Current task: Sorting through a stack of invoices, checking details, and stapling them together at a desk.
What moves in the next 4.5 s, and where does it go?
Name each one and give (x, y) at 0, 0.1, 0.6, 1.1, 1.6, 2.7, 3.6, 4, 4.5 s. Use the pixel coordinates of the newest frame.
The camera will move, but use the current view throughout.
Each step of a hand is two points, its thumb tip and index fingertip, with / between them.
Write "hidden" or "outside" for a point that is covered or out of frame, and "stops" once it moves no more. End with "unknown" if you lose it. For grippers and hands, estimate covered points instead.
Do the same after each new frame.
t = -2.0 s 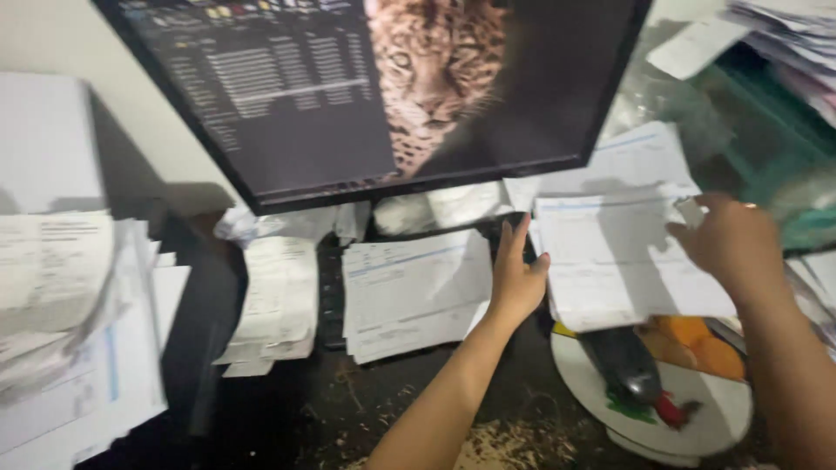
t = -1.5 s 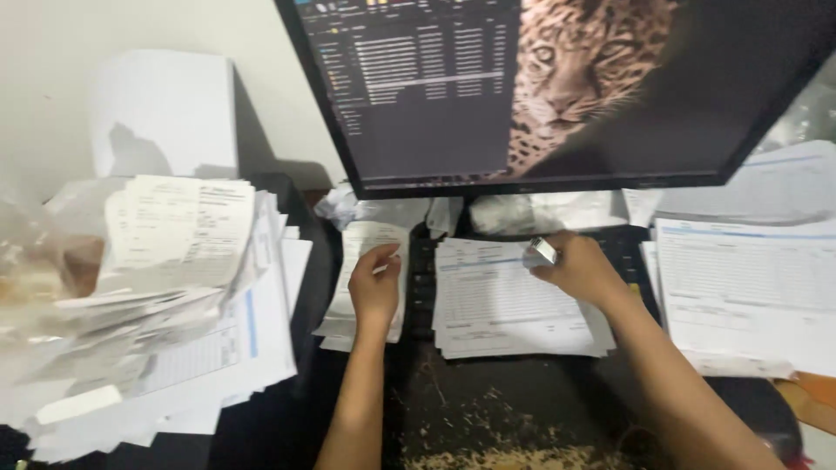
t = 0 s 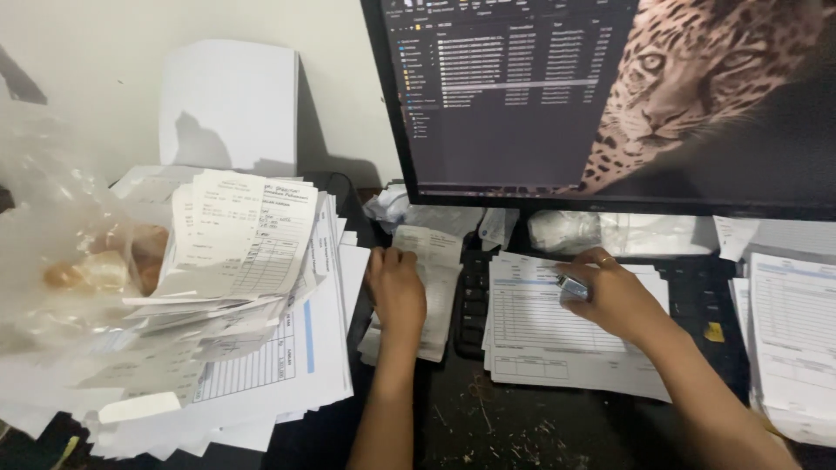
small metal stapler: (572, 286) (571, 287) (615, 264) (536, 296) (534, 305) (525, 304) (573, 294) (566, 307) (573, 308)
handwritten order slip: (431, 281) (434, 268) (524, 320) (552, 360) (545, 367) (579, 325) (578, 375) (562, 379) (546, 386)
short narrow printed receipt: hidden hidden (490, 327) (530, 373) (537, 393) (549, 377) (543, 373) (536, 384) (517, 384)
left hand: (408, 271)/(411, 260) (419, 272)/(424, 259) (474, 260)/(476, 261) (506, 285)/(514, 287) (508, 291)/(511, 294) (507, 287)/(511, 312) (513, 293)/(520, 305) (526, 304)/(530, 303) (531, 311)/(533, 314)
right hand: (563, 307)/(555, 266) (564, 306)/(555, 266) (611, 255)/(606, 238) (539, 312)/(535, 288) (529, 318)/(536, 295) (532, 319)/(528, 302) (554, 314)/(566, 301) (547, 314)/(576, 324) (544, 322)/(547, 320)

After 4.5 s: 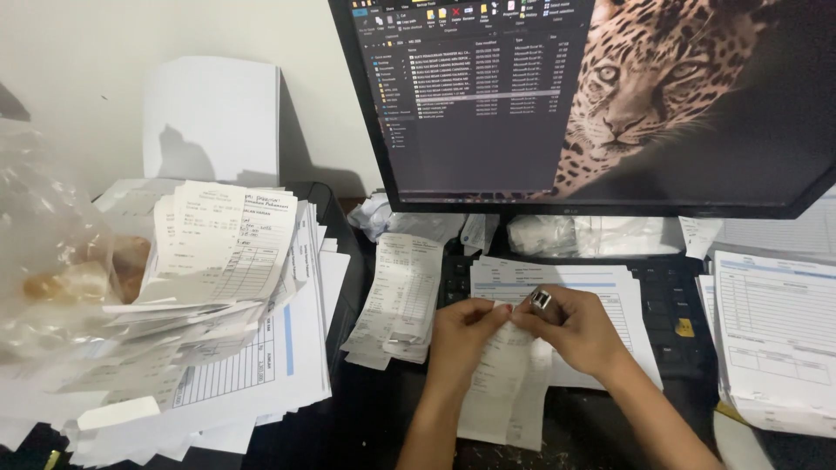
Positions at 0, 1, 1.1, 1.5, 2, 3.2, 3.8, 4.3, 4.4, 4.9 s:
small metal stapler: (546, 304) (583, 283) (584, 281) (570, 280) (610, 275) (632, 275) (645, 273) (702, 253) (727, 246) (688, 275)
blue-striped invoice form: (594, 313) (594, 313) (594, 313) (594, 313) (594, 313) (594, 313) (597, 306) (573, 267) (580, 235) (549, 320)
handwritten order slip: (520, 379) (449, 348) (453, 347) (533, 365) (539, 353) (539, 359) (533, 356) (477, 349) (479, 357) (506, 390)
short narrow printed receipt: (494, 379) (523, 350) (530, 339) hidden hidden hidden hidden hidden hidden hidden
left hand: (507, 308)/(509, 311) (442, 308)/(444, 300) (442, 310)/(444, 301) (515, 310)/(516, 299) (516, 304)/(511, 291) (506, 315)/(499, 310) (498, 313)/(492, 307) (439, 305)/(432, 293) (448, 310)/(452, 296) (483, 298)/(486, 300)
right hand: (518, 318)/(522, 317) (556, 302)/(568, 297) (558, 299)/(572, 294) (551, 300)/(553, 297) (632, 231)/(600, 263) (619, 308)/(622, 268) (624, 295)/(625, 262) (659, 264)/(675, 265) (680, 248)/(693, 254) (647, 292)/(659, 293)

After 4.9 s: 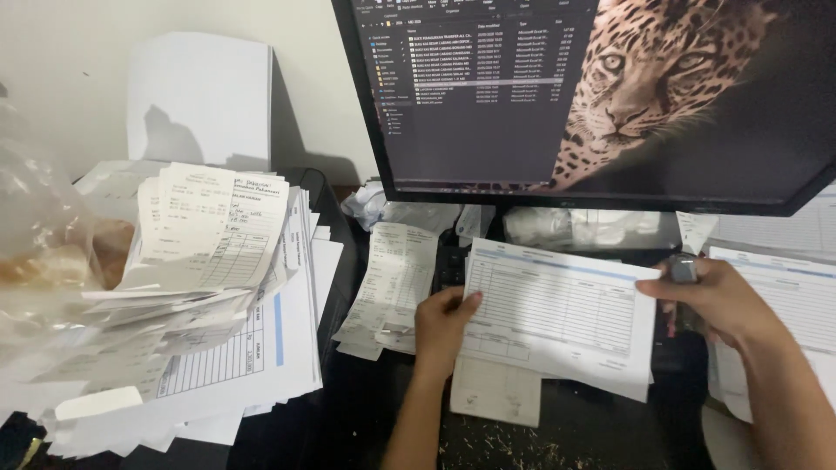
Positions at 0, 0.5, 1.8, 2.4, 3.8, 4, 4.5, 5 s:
small metal stapler: (682, 273) (645, 269) (627, 294) (709, 255) (670, 273) (651, 280) (664, 272) (676, 271)
blue-striped invoice form: (558, 316) (554, 316) (547, 317) (583, 293) (571, 340) (576, 341) (573, 345) (581, 327)
handwritten order slip: (498, 385) (506, 388) (505, 384) (454, 355) (504, 402) (505, 402) (503, 401) (486, 370)
left hand: (476, 292)/(480, 294) (475, 299)/(471, 300) (475, 308)/(466, 284) (443, 318)/(422, 274) (492, 298)/(483, 278) (492, 297)/(477, 266) (483, 292)/(481, 280) (477, 279)/(477, 266)
right hand: (641, 289)/(653, 290) (608, 289)/(624, 273) (606, 306)/(622, 269) (674, 270)/(686, 265) (640, 287)/(655, 277) (630, 300)/(638, 269) (641, 285)/(654, 285) (638, 289)/(641, 287)

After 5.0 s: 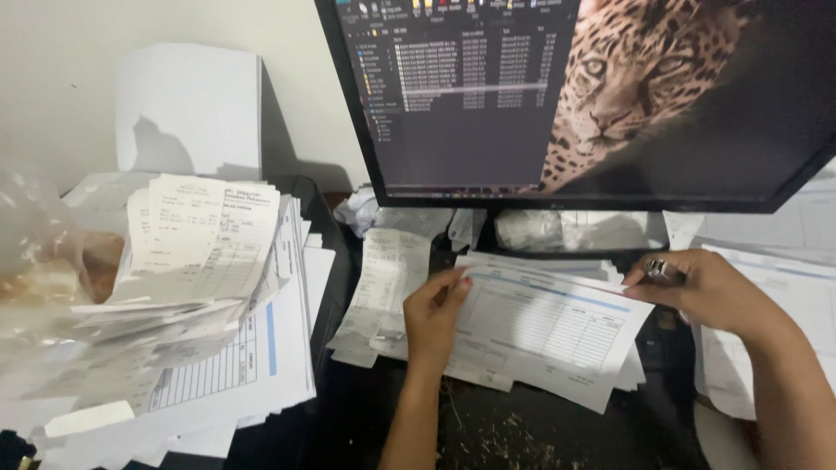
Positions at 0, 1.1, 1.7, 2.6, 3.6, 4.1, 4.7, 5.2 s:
small metal stapler: (664, 272) (546, 278) (549, 271) (565, 267) outside (787, 344) (585, 323) (595, 323)
blue-striped invoice form: (549, 333) (554, 355) (550, 350) (570, 338) (748, 301) (791, 337) (784, 354) (784, 354)
handwritten order slip: (478, 373) (500, 393) (505, 387) hidden (658, 374) (751, 407) hidden hidden
left hand: (467, 283)/(468, 270) (496, 301)/(501, 285) (500, 307)/(497, 286) (504, 307)/(511, 291) (609, 277)/(604, 273) (708, 316)/(676, 253) (388, 253)/(385, 236) (392, 257)/(377, 222)
right hand: (627, 290)/(629, 288) (513, 294)/(517, 283) (518, 298)/(541, 294) (583, 218)/(556, 262) outside (760, 344)/(772, 338) (546, 307)/(560, 308) (564, 310)/(574, 307)

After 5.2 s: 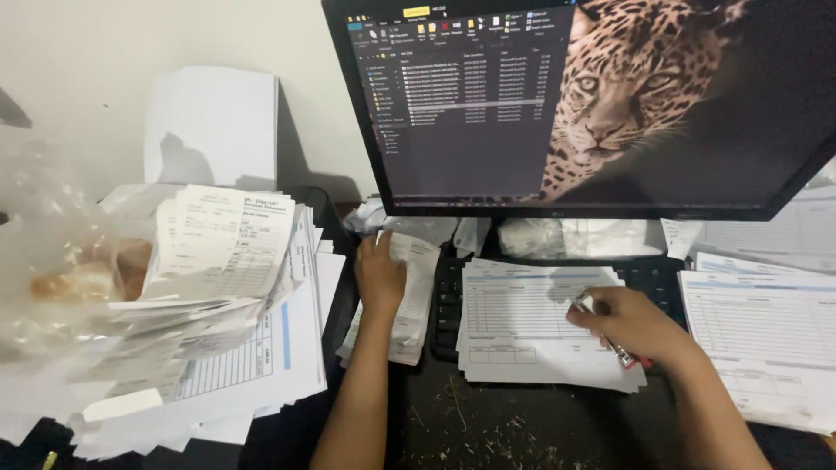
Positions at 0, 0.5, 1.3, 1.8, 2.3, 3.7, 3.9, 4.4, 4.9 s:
small metal stapler: (601, 326) (609, 279) (542, 297) (538, 283) (537, 282) (531, 289) (532, 286) (525, 287) (534, 293)
handwritten order slip: (410, 290) (437, 282) (543, 287) (558, 262) (563, 258) (550, 260) (553, 258) (562, 257) (550, 263)
long narrow printed receipt: hidden (428, 329) (532, 366) (548, 361) (551, 376) (544, 363) stops
left hand: (403, 264)/(388, 230) (431, 234)/(430, 226) (502, 270)/(513, 266) (514, 277)/(523, 276) (515, 276)/(527, 280) (512, 288)/(520, 288) (510, 288)/(513, 283) (509, 293)/(513, 283) (520, 295)/(519, 302)
right hand: (569, 314)/(580, 311) (605, 258)/(598, 260) (543, 294)/(540, 283) (538, 299)/(542, 280) (531, 298)/(543, 273) (533, 306)/(537, 286) (530, 302)/(533, 281) (524, 305)/(531, 279) (523, 324)/(525, 306)

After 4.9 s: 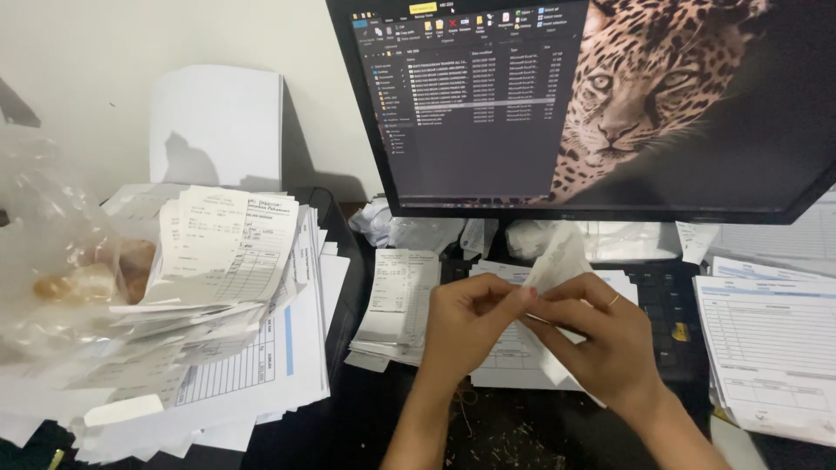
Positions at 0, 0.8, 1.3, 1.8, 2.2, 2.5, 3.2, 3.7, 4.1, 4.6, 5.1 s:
small metal stapler: (542, 290) (556, 300) (562, 306) (564, 307) (568, 306) (591, 286) (572, 269) (631, 250) (589, 263) (611, 267) (589, 267)
handwritten order slip: (562, 261) (547, 352) (528, 352) (520, 358) (519, 359) (532, 361) (547, 355) (471, 336) (556, 346) (554, 343) (560, 353)
long narrow printed receipt: (555, 359) (555, 399) (517, 378) (489, 397) (489, 398) (483, 396) (504, 383) (573, 341) (499, 408) (511, 423) (546, 426)
left hand: (528, 293)/(526, 300) (515, 294)/(525, 294) (510, 291)/(513, 291) (520, 306)/(520, 303) (529, 316)/(532, 316) (521, 305)/(518, 304) (523, 295)/(519, 291) (474, 291)/(475, 284) (539, 296)/(537, 284) (536, 299)/(532, 286) (549, 305)/(544, 293)
right hand: (531, 323)/(532, 304) (541, 308)/(547, 282) (555, 309)/(547, 285) (537, 311)/(545, 300) (534, 317)/(538, 315) (546, 315)/(553, 274) (541, 299)/(541, 268) (605, 274)/(613, 261) (565, 290)/(562, 282) (638, 213)/(607, 246) (594, 215)/(590, 266)

